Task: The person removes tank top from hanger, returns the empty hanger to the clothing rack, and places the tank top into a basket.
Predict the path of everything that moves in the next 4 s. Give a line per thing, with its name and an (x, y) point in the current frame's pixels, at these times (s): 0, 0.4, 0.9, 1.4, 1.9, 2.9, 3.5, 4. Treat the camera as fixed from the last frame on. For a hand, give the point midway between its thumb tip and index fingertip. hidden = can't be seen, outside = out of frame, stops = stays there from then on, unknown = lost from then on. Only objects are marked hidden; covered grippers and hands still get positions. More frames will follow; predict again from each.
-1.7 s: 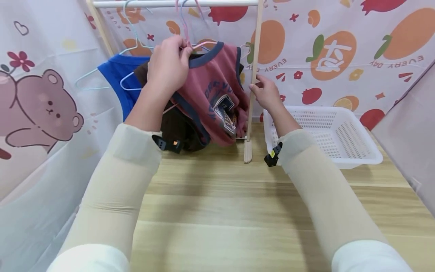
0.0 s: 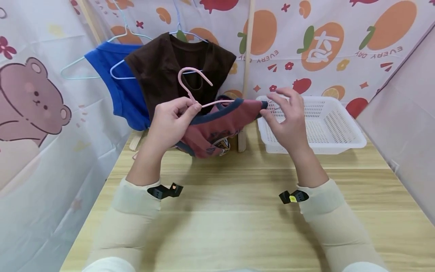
pink tank top with navy trim: (214, 127) (222, 133) (227, 137) (226, 142) (228, 143) (230, 141) stops
pink wire hanger: (203, 122) (218, 122) (219, 125) (223, 130) (221, 131) (210, 130) (206, 129) (205, 130)
left hand: (188, 107) (202, 109) (205, 111) (209, 118) (208, 119) (195, 117) (190, 115) (188, 115)
right hand: (253, 103) (240, 112) (238, 115) (234, 121) (239, 122) (252, 122) (260, 121) (264, 129)

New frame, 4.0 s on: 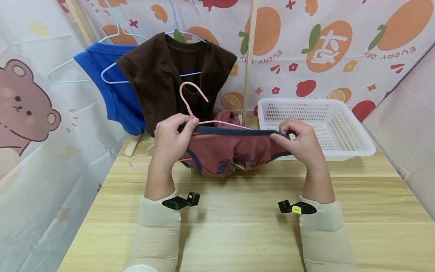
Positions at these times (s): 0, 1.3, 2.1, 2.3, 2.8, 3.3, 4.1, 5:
pink tank top with navy trim: (231, 149) (228, 140) (221, 141) (221, 143) (219, 144) (216, 142) (219, 144) (221, 144)
pink wire hanger: (203, 137) (200, 128) (205, 122) (209, 120) (212, 114) (211, 104) (224, 106) (220, 99)
left hand: (185, 121) (178, 112) (182, 109) (185, 107) (188, 102) (185, 95) (198, 98) (195, 90)
right hand: (267, 136) (275, 116) (244, 117) (228, 125) (214, 142) (216, 136) (203, 124) (207, 127)

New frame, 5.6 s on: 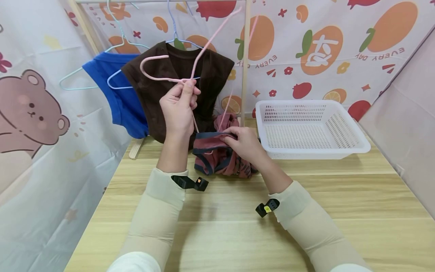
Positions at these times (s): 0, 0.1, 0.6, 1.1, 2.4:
pink wire hanger: (211, 89) (204, 82) (187, 75) (192, 88) (206, 58)
left hand: (183, 80) (177, 78) (157, 72) (166, 85) (193, 37)
right hand: (210, 136) (210, 138) (218, 135) (218, 147) (213, 164)

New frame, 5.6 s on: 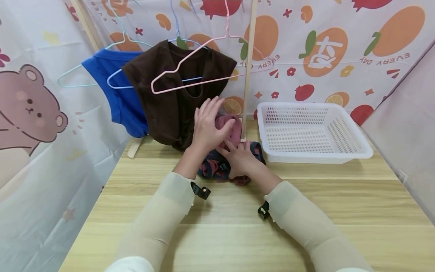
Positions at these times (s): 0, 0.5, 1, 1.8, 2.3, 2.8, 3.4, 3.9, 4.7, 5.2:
pink tank top with navy trim: (224, 157) (226, 144) (230, 138) (235, 139) (230, 140) (220, 134) (232, 138) (245, 144) (228, 142) (226, 138)
left hand: (218, 109) (208, 119) (220, 128) (219, 128) (214, 127) (193, 121) (202, 125) (217, 129) (215, 129) (215, 123)
right hand: (210, 163) (213, 153) (219, 134) (228, 132) (223, 130) (237, 133) (243, 125) (266, 111) (206, 150) (206, 141)

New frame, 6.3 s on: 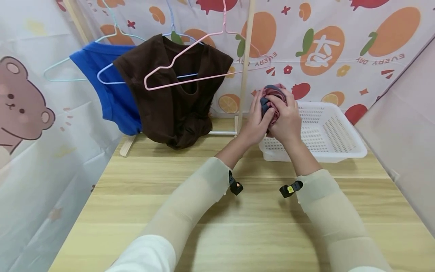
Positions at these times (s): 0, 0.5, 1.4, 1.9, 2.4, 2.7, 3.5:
pink tank top with navy trim: (272, 106) (274, 123) (271, 133) (270, 133) (271, 132) (270, 130) (274, 136)
left hand: (257, 97) (261, 118) (266, 123) (266, 124) (266, 124) (267, 124) (258, 116)
right hand: (255, 102) (259, 118) unknown

